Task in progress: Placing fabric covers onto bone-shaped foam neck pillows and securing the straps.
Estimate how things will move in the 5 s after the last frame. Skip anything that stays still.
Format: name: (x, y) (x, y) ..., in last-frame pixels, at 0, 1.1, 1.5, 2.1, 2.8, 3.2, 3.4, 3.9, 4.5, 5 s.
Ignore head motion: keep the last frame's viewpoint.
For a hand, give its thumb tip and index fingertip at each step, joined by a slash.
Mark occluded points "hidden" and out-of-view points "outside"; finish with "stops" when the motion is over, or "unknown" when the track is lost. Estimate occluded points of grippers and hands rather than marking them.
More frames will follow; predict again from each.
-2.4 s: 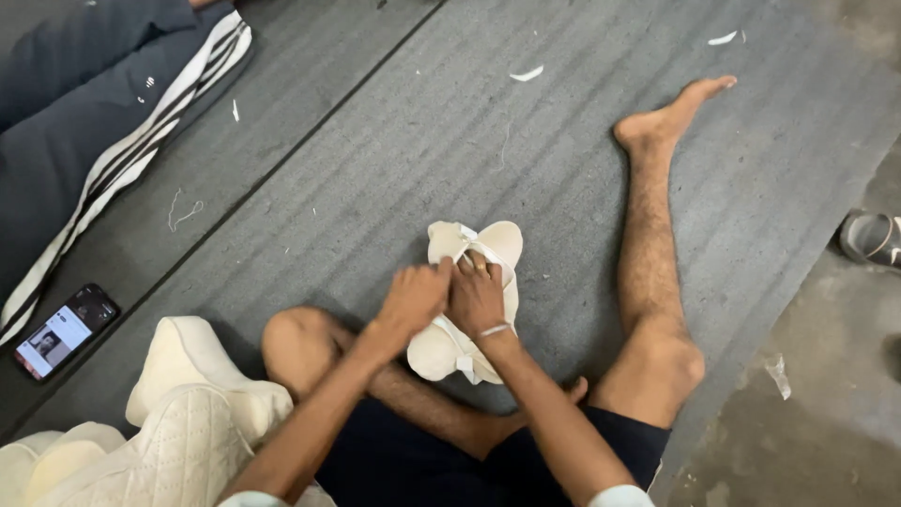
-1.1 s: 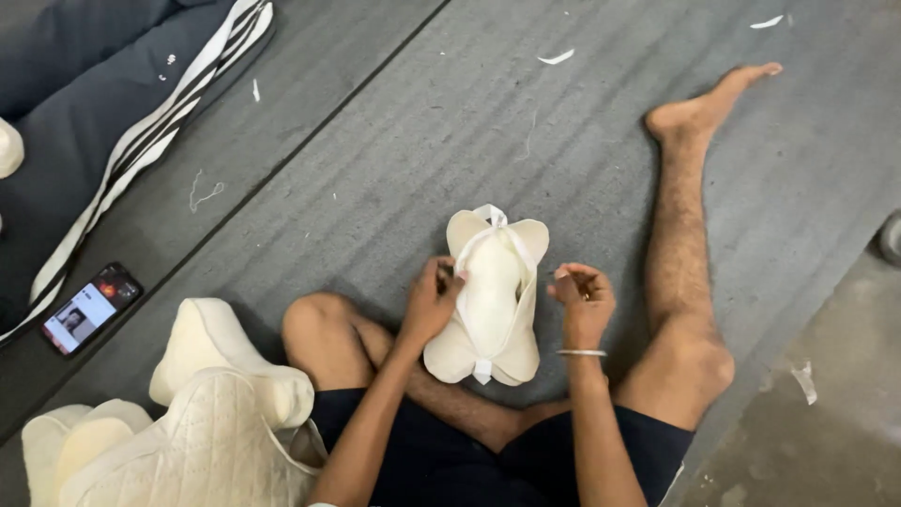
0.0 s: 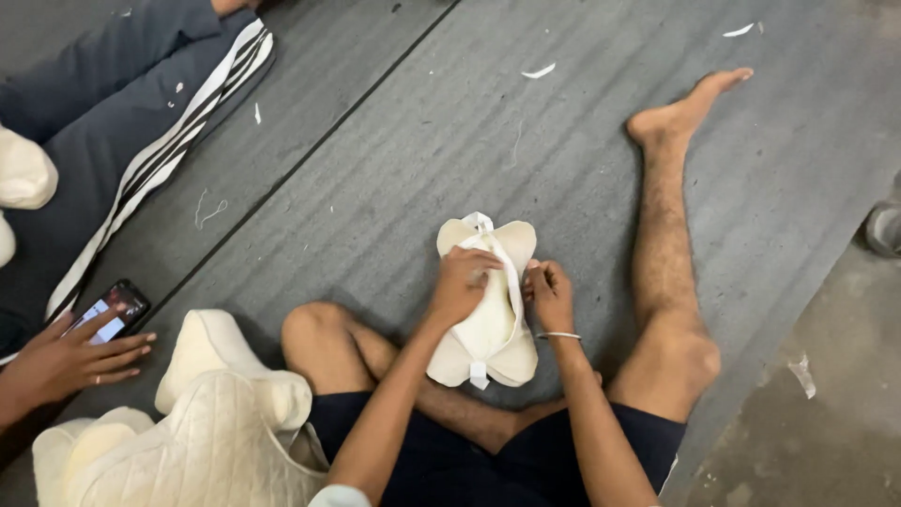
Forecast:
bone-shaped neck pillow in cream zip cover: (484, 300) (482, 291) (484, 299) (488, 304) (537, 291) (535, 285) (536, 283) (538, 285) (541, 276) (476, 319)
left hand: (481, 278)/(485, 254) (470, 248)/(441, 225) (477, 260)/(441, 227) (485, 281)/(443, 236) (495, 258)/(494, 236) (502, 257)/(503, 247) (496, 260)/(498, 251) (502, 262)/(495, 255) (495, 269)/(491, 265) (461, 283)/(420, 249)
right hand: (529, 266)/(526, 280) (510, 238)/(514, 226) (495, 280)/(550, 231) (517, 265)/(539, 238) (524, 270)/(521, 257) (509, 298)/(505, 266) (503, 305)/(499, 265) (504, 292)/(498, 272) (487, 288)/(502, 282) (479, 277)/(490, 267)

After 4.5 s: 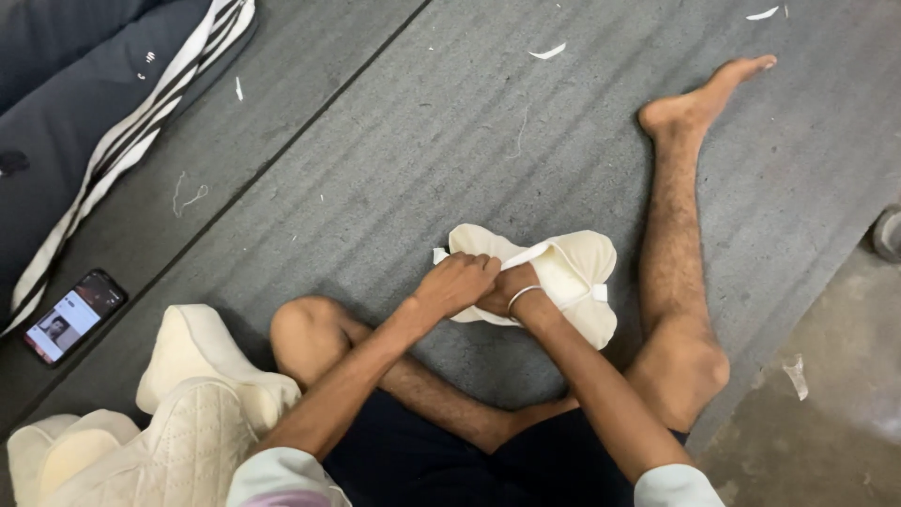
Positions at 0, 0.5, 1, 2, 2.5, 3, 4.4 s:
bone-shaped neck pillow in cream zip cover: (534, 284) (467, 333) (481, 350) (470, 338) (474, 339) (490, 339) (507, 335)
left hand: (488, 277)/(483, 273) (453, 295)/(409, 254) (481, 306)/(456, 301) (480, 303)/(473, 298) (479, 324)/(463, 320) (453, 331)/(441, 324) (439, 317)/(429, 299)
right hand: (476, 292)/(491, 286) (472, 289)/(483, 278) (486, 331)/(499, 303) (462, 333)/(460, 299) (458, 313)/(459, 289) (497, 327)/(501, 308) (481, 376)/(496, 366)

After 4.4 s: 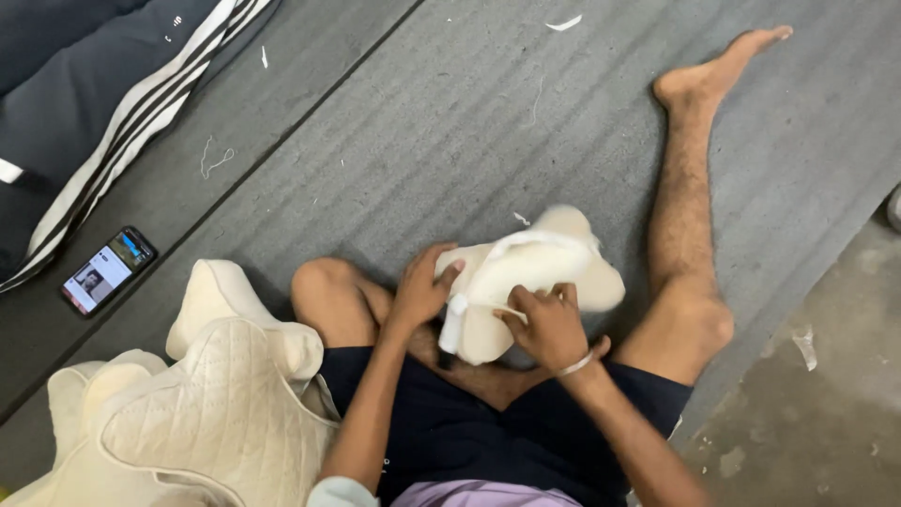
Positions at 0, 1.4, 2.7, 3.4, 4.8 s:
bone-shaped neck pillow in cream zip cover: (525, 282) (478, 302) (481, 275) (512, 267) (492, 263)
left hand: (460, 264)/(449, 248) (506, 269)/(482, 268) (451, 293)/(413, 282) (482, 252)/(469, 257) (485, 230)/(482, 234)
right hand: (499, 320)/(514, 311) (464, 307)/(472, 293) (459, 269)/(466, 250) (548, 271)/(584, 246) (479, 265)/(469, 242)

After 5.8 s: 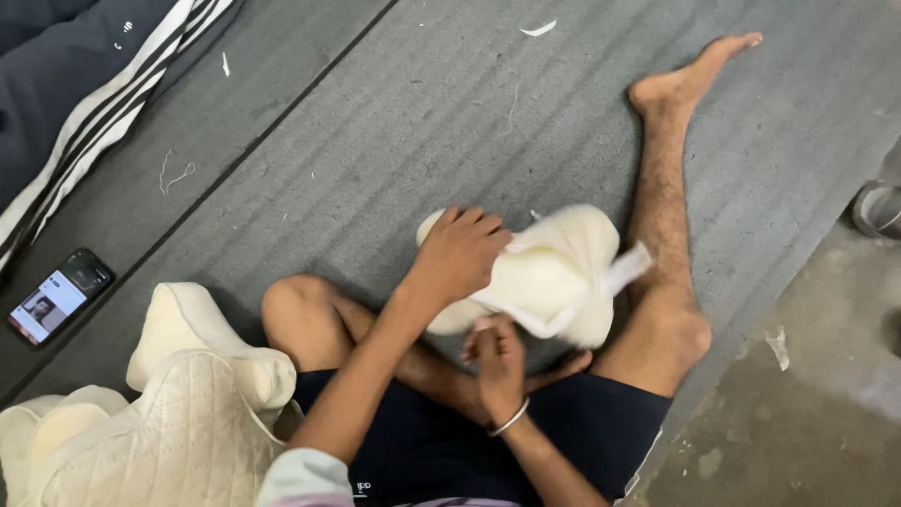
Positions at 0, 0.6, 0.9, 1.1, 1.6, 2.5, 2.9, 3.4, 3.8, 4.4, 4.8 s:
bone-shaped neck pillow in cream zip cover: (524, 276) (516, 293) (498, 299) (493, 297) (518, 285) (491, 298) (492, 295) (465, 265) (475, 278) (491, 254) (486, 254)
left hand: (491, 251)/(497, 242) (498, 300)/(471, 276) (465, 277)/(466, 266) (445, 288)/(450, 287) (462, 289)/(478, 265) (514, 285)/(500, 264) (477, 248)/(483, 257) (436, 287)/(420, 299) (480, 287)/(452, 276) (468, 265)/(467, 258) (479, 285)/(437, 253)
right hand: (493, 327)/(483, 337) (560, 288)/(556, 286) (534, 321)/(530, 315) (533, 314)/(525, 312) (563, 297)/(537, 287) (525, 257)/(530, 265) (552, 262)/(549, 276) (498, 285)/(507, 296) (496, 297)/(506, 295) (505, 266)/(512, 273) (519, 253)/(520, 259)

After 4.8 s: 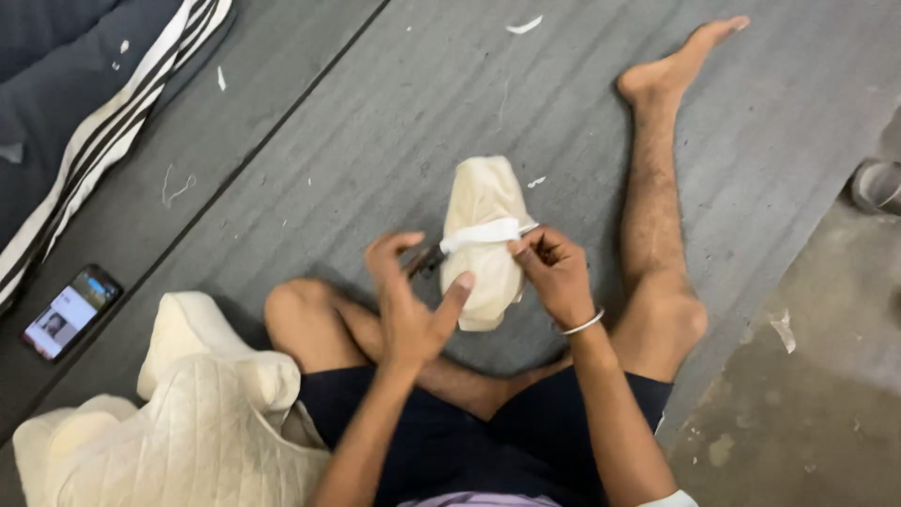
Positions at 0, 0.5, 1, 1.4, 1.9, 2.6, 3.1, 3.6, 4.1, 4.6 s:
bone-shaped neck pillow in cream zip cover: (484, 244) (497, 225) (502, 296) (497, 295) (451, 290) (430, 304) (424, 317) (408, 310) (410, 291) (413, 204)
left hand: (473, 275)/(430, 245) (491, 253)/(464, 261) (466, 256)/(457, 271) (478, 270)/(473, 279) (411, 265)/(417, 288) (422, 300)/(416, 312) (410, 305)/(393, 326) (423, 352)/(416, 372) (415, 335)/(433, 359) (408, 240)/(389, 206)
right hand: (517, 241)/(518, 247) (528, 258)/(538, 263) (522, 246)/(532, 253) (493, 257)/(504, 267) (489, 252)/(487, 268) (435, 284)/(451, 289) (446, 269)/(418, 276) (451, 338)/(480, 347) (464, 315)/(458, 334) (460, 237)/(465, 219)

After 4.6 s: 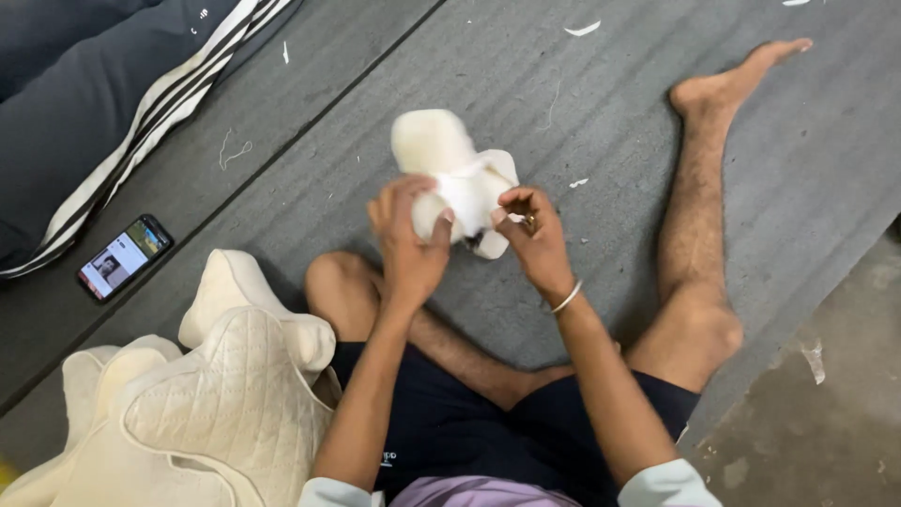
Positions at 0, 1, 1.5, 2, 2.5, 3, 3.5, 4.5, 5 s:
bone-shaped neck pillow in cream zip cover: (453, 186) (485, 293) (457, 300) (450, 304) (494, 307) (487, 309) (505, 320) (512, 304) (506, 312)
left hand: (447, 219)/(433, 184) (447, 253)/(434, 254) (442, 289)/(434, 304) (439, 291)/(416, 293) (439, 309)/(432, 294) (467, 259)/(450, 269) (493, 260)/(487, 256) (515, 256)/(515, 247) (514, 264)/(508, 259)
right hand: (494, 222)/(500, 206) (511, 281)/(521, 260) (456, 268)/(473, 281) (475, 270)/(458, 274) (482, 326)/(475, 303) (498, 255)/(515, 267) (508, 281)/(524, 282) (526, 274)/(527, 261) (510, 294)/(513, 282)

